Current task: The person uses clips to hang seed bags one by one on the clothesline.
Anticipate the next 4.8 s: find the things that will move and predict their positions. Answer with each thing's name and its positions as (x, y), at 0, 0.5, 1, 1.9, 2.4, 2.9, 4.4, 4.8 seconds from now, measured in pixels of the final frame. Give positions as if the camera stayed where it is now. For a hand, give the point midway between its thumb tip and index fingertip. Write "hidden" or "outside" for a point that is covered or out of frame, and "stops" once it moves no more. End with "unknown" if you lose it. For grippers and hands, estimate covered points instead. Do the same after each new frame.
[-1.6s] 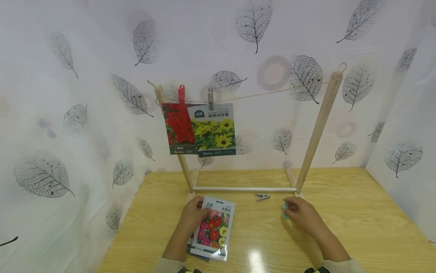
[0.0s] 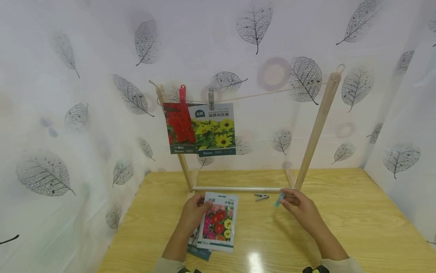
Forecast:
seed packet with multicolored flowers: (218, 221) (219, 219) (220, 217) (223, 211) (224, 208) (224, 202) (227, 187) (227, 185)
light blue clip: (279, 200) (280, 198) (282, 197) (285, 192) (285, 188) (286, 185) (285, 171) (286, 168)
left hand: (211, 200) (211, 198) (211, 197) (213, 192) (213, 191) (211, 187) (212, 171) (212, 168)
right hand: (280, 197) (282, 197) (283, 192) (286, 187) (287, 183) (288, 180) (290, 168) (291, 166)

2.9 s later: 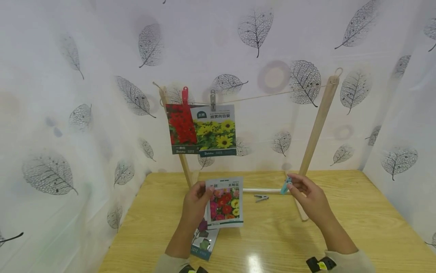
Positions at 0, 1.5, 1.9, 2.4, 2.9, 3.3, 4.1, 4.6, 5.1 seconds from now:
seed packet with multicolored flowers: (225, 202) (227, 187) (228, 185) (228, 180) (228, 170) (231, 166) (238, 154) (240, 149) (243, 143)
light blue clip: (286, 185) (285, 172) (285, 169) (285, 164) (285, 158) (286, 153) (283, 140) (276, 126) (269, 110)
left hand: (212, 187) (213, 171) (213, 168) (213, 163) (215, 154) (217, 148) (224, 136) (226, 132) (228, 126)
right hand: (288, 181) (289, 169) (290, 166) (290, 162) (291, 156) (292, 152) (289, 136) (283, 123) (275, 105)

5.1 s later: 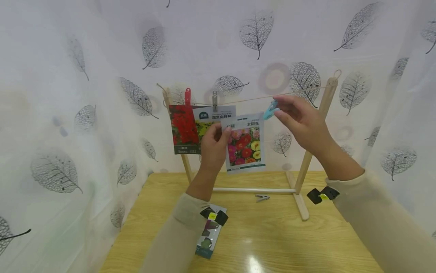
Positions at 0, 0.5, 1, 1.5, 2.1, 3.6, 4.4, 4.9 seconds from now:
seed packet with multicolored flowers: (244, 143) (244, 139) (244, 137) (244, 135) (246, 135) (246, 134) stops
light blue clip: (270, 111) (261, 97) (256, 92) (250, 92) (247, 97) (245, 101) stops
left hand: (230, 127) (229, 123) (228, 121) (229, 120) (229, 118) (230, 117) (227, 121) (223, 124)
right hand: (276, 106) (266, 92) (260, 84) (253, 83) (248, 89) (244, 92) (242, 96) (244, 97)

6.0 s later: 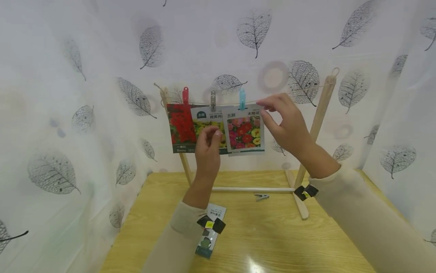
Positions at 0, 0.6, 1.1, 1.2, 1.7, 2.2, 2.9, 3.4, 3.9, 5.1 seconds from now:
left hand: (218, 129) (218, 134) (218, 141) (218, 142) (217, 151) (216, 158) (214, 166) (213, 173) (210, 180) (206, 194)
right hand: (261, 107) (267, 121) (268, 132) (268, 135) (269, 146) (270, 155) (270, 165) (269, 173) (268, 182) (262, 195)

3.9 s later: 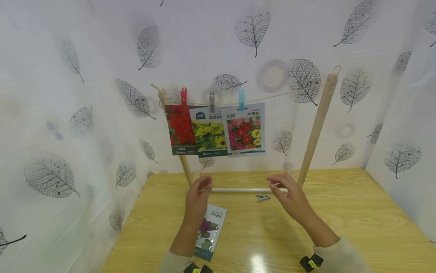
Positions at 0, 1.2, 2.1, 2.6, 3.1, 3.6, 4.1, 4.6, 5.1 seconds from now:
seed packet with purple leaves: (209, 231) (209, 231) (209, 231) (210, 229) (211, 232) (213, 236) (218, 238) (225, 236) (227, 236)
gray clip: (263, 198) (263, 198) (263, 198) (261, 197) (262, 198) (263, 200) (265, 204) (267, 206) (267, 209)
left hand: (210, 181) (206, 196) (211, 207) (211, 211) (211, 212) (211, 212) (212, 214) (214, 215) (215, 216)
right hand: (269, 183) (263, 196) (259, 199) (259, 200) (261, 204) (262, 208) (264, 211) (265, 213) (266, 215)

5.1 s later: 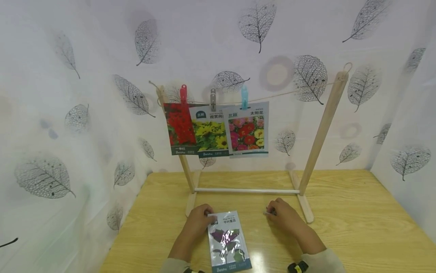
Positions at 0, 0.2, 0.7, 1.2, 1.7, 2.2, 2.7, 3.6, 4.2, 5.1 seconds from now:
seed packet with purple leaves: (228, 242) (229, 242) (231, 240) (232, 238) (233, 237) (234, 236) (235, 235) (236, 232) (237, 229) (236, 223)
gray clip: (269, 212) (269, 213) (269, 212) (269, 211) (268, 209) (266, 209) (266, 208) (264, 205) (266, 201) (269, 195)
left hand: (215, 217) (215, 217) (215, 216) (216, 215) (217, 213) (218, 211) (219, 210) (221, 207) (222, 205) (222, 202)
right hand: (268, 217) (268, 217) (269, 216) (268, 213) (264, 209) (264, 206) (264, 205) (263, 201) (265, 196) (271, 190)

